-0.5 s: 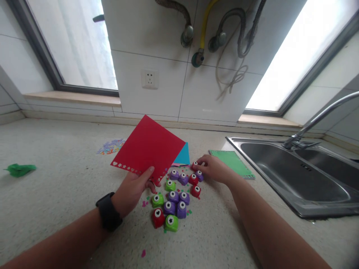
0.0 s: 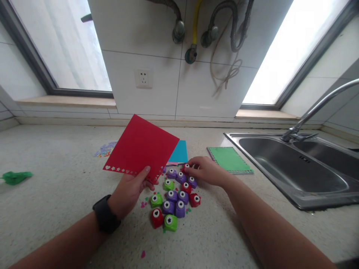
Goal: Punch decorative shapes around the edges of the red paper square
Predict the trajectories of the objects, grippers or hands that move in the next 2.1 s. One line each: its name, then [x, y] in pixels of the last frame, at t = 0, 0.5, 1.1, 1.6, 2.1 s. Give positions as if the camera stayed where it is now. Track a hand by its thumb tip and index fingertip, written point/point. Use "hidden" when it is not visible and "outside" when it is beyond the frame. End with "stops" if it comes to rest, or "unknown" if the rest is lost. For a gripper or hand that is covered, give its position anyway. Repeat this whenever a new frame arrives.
red paper square: [142, 149] [143, 152] [137, 159] [136, 160] [144, 159]
red craft punch: [186, 168] [195, 147] [201, 154] [197, 156] [192, 159]
left hand: [152, 167]/[155, 169] [152, 170]/[154, 185] [146, 181]/[151, 179] [144, 183]/[150, 177] [153, 176]/[153, 178]
right hand: [185, 168]/[186, 172] [198, 149]/[197, 143] [195, 166]/[203, 148] [193, 166]/[197, 151] [188, 167]/[187, 153]

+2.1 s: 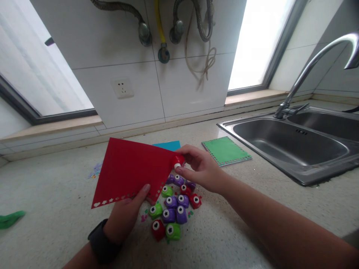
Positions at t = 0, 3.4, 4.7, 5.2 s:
red paper square: [135, 171] hidden [140, 164] [137, 164]
red craft punch: [178, 161] [165, 179] [163, 181] [163, 181]
right hand: [175, 171]/[173, 157] [161, 177]/[165, 182] [159, 179]/[165, 185] [159, 179]/[164, 184]

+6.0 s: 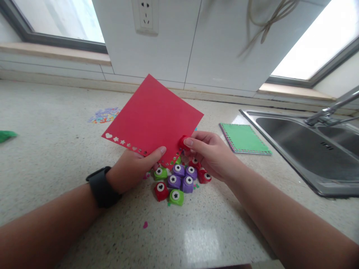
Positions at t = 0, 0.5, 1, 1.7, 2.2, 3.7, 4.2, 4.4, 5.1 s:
red paper square: [153, 120] [153, 121] [152, 120] [152, 120] [152, 120] [150, 119] [150, 118] [153, 120] [162, 128]
red craft punch: [185, 143] [183, 146] [182, 147] [182, 146] [182, 146] [193, 140] [191, 141] stops
left hand: [165, 149]/[161, 156] [165, 150]/[164, 152] [165, 149]/[166, 151] [166, 149]/[163, 152] [166, 149]/[161, 157] [164, 148]/[156, 159] [154, 144]/[154, 150] unknown
right hand: [182, 140]/[183, 146] [181, 143]/[182, 148] [180, 144]/[182, 149] [180, 143]/[182, 149] [180, 144]/[182, 149] [190, 136]/[193, 140] [190, 138]/[191, 144] [189, 142]/[189, 148] [197, 129]/[195, 135]

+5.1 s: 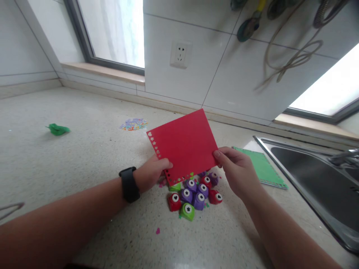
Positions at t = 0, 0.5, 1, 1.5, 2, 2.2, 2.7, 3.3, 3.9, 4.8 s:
red paper square: [183, 146] [200, 130] [204, 128] [203, 129] [197, 132] [195, 132] [196, 132] [194, 132] [187, 137] [179, 129]
left hand: [173, 167]/[174, 166] [176, 156]/[180, 167] [175, 155]/[179, 168] [176, 157]/[182, 168] [175, 158]/[187, 174] [175, 157]/[187, 173] [172, 152]/[190, 178] [177, 155]/[180, 173] [179, 155]/[177, 164] [177, 148]/[174, 151]
right hand: [214, 152]/[211, 156] [224, 146]/[220, 150] [227, 147]/[222, 148] [227, 148]/[221, 148] [221, 149]/[217, 150] [221, 149]/[216, 150] [221, 149]/[217, 151] [220, 149]/[216, 151] [220, 147]/[213, 149] [210, 162]/[208, 166]

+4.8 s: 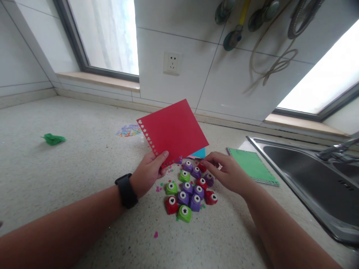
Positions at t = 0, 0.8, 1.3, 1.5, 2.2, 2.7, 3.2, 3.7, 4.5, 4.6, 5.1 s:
red paper square: [173, 133] [164, 126] [148, 119] [161, 123] [168, 128] [164, 126] [167, 128] [173, 133] [176, 135] stops
green craft punch: [185, 176] [185, 176] [183, 176] [184, 175] [226, 142] [223, 151] [219, 151] [207, 154] [199, 159] [198, 159] [196, 161]
left hand: [172, 152]/[169, 155] [162, 145]/[166, 155] [153, 138]/[158, 148] [161, 142]/[162, 152] [169, 149]/[163, 160] [167, 149]/[164, 159] [168, 151]/[164, 163] [171, 154]/[166, 170] [174, 157]/[170, 176] [175, 158]/[170, 176] [175, 160]/[170, 177]
right hand: [204, 163]/[202, 168] [192, 189]/[192, 181] [184, 175]/[183, 171] [184, 175]/[184, 172] [224, 148]/[229, 140] [216, 159]/[223, 150] [213, 156]/[216, 149] [205, 155]/[201, 150] [197, 157]/[193, 155] [196, 157]/[192, 155] [193, 159]/[190, 157]

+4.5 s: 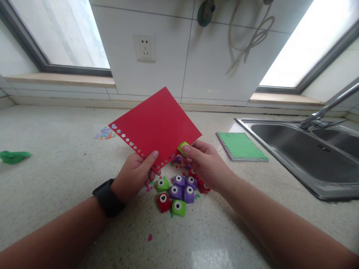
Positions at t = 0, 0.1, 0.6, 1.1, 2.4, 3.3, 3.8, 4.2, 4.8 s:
red paper square: [157, 128] [156, 128] [156, 128] [156, 128] [156, 128] [147, 126] [152, 128] [159, 132] [144, 128]
green craft punch: [183, 149] [183, 149] [181, 151] [180, 153] [180, 154] [177, 169] stops
left hand: [159, 152]/[157, 173] [160, 153]/[157, 173] [160, 155]/[158, 174] [160, 155]/[155, 176] [160, 156]/[155, 176] [153, 147]/[158, 158] [154, 147]/[159, 161] [158, 153]/[161, 164] [157, 149]/[158, 161]
right hand: [181, 147]/[178, 145] [180, 148]/[178, 147] [178, 151]/[176, 149] [177, 152]/[176, 152] [175, 152]/[176, 154] [173, 172]/[174, 170] [177, 163]/[174, 162] [189, 139]/[190, 149] [181, 150]/[182, 150]

